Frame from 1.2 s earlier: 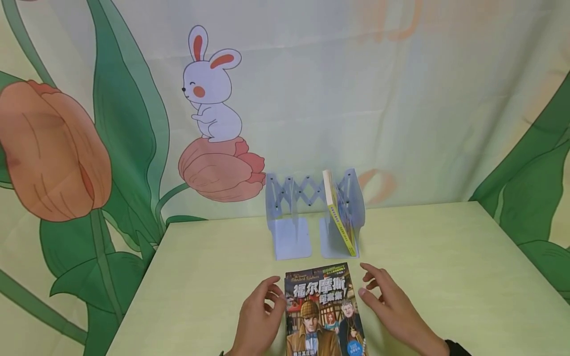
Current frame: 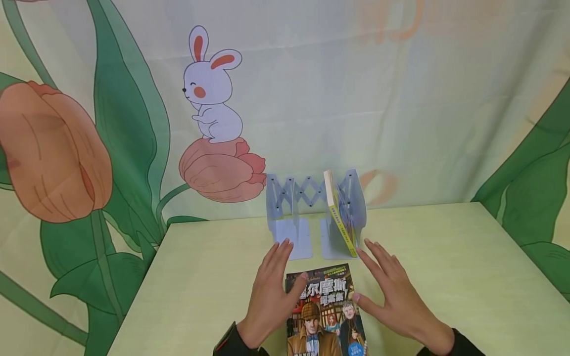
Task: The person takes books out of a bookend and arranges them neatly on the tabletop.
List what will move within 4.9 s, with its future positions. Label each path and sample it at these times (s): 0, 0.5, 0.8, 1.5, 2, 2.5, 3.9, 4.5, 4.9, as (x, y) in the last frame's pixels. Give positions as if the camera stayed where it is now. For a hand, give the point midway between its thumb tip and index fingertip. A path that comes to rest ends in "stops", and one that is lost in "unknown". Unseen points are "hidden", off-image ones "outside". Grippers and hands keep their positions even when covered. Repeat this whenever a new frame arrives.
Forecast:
left hand: (292, 248) (300, 238) (306, 228) (320, 216) (324, 208) (327, 201) (323, 193) (328, 196) (329, 196)
right hand: (342, 261) (346, 257) (350, 254) (358, 252) (360, 250) (364, 246) stops

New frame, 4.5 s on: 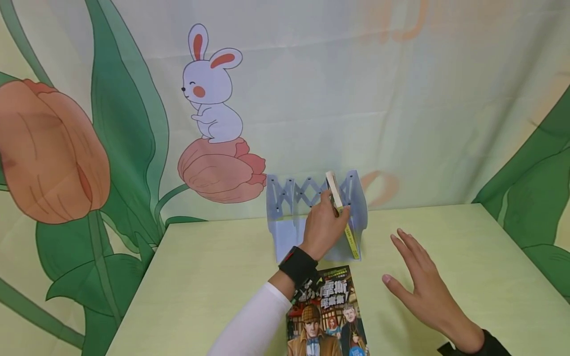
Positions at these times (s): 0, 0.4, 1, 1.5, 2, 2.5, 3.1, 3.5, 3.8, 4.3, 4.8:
yellow and white book with Ferris wheel cover: (343, 214) (343, 213) (345, 213) (345, 211) (345, 204) (345, 202) (343, 198) (344, 194) stops
left hand: (328, 197) (330, 197) (329, 197) (329, 193) (328, 188) (328, 186) (327, 180) (326, 177) (326, 173) (321, 170) (317, 171)
right hand: (369, 247) (368, 248) (369, 248) (369, 247) (367, 241) (363, 233) (361, 230) (360, 228) (359, 227) (357, 224) (358, 220)

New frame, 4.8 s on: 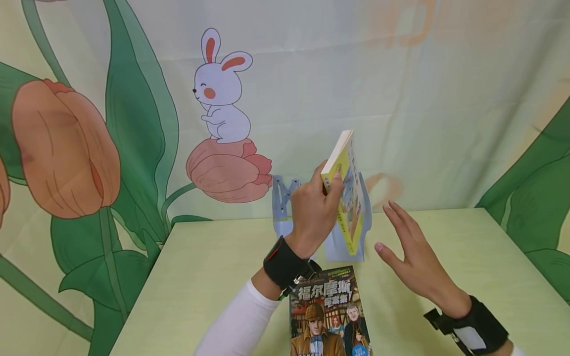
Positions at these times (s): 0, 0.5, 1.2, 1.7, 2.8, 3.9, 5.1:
yellow and white book with Ferris wheel cover: (346, 193) (342, 201) (339, 212) (337, 226) (341, 251) (335, 253) (327, 260)
left hand: (324, 171) (321, 177) (315, 189) (311, 196) (301, 206) (289, 213) (291, 246)
right hand: (363, 221) (363, 213) (353, 211) (349, 215) (350, 228) (350, 234) (344, 241)

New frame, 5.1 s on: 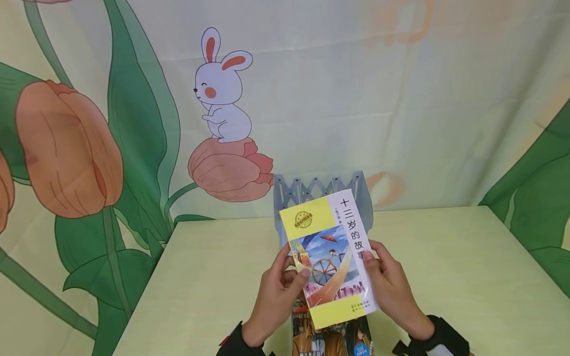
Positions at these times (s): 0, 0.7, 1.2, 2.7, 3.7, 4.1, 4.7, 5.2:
yellow and white book with Ferris wheel cover: (329, 259) (327, 263) (330, 272) (332, 295) (332, 305) (333, 308) (333, 312) (333, 314)
left hand: (292, 245) (288, 245) (287, 247) (290, 264) (291, 276) (292, 280) (291, 284) (293, 284)
right hand: (346, 240) (344, 246) (345, 250) (344, 269) (342, 278) (342, 283) (341, 287) (340, 291)

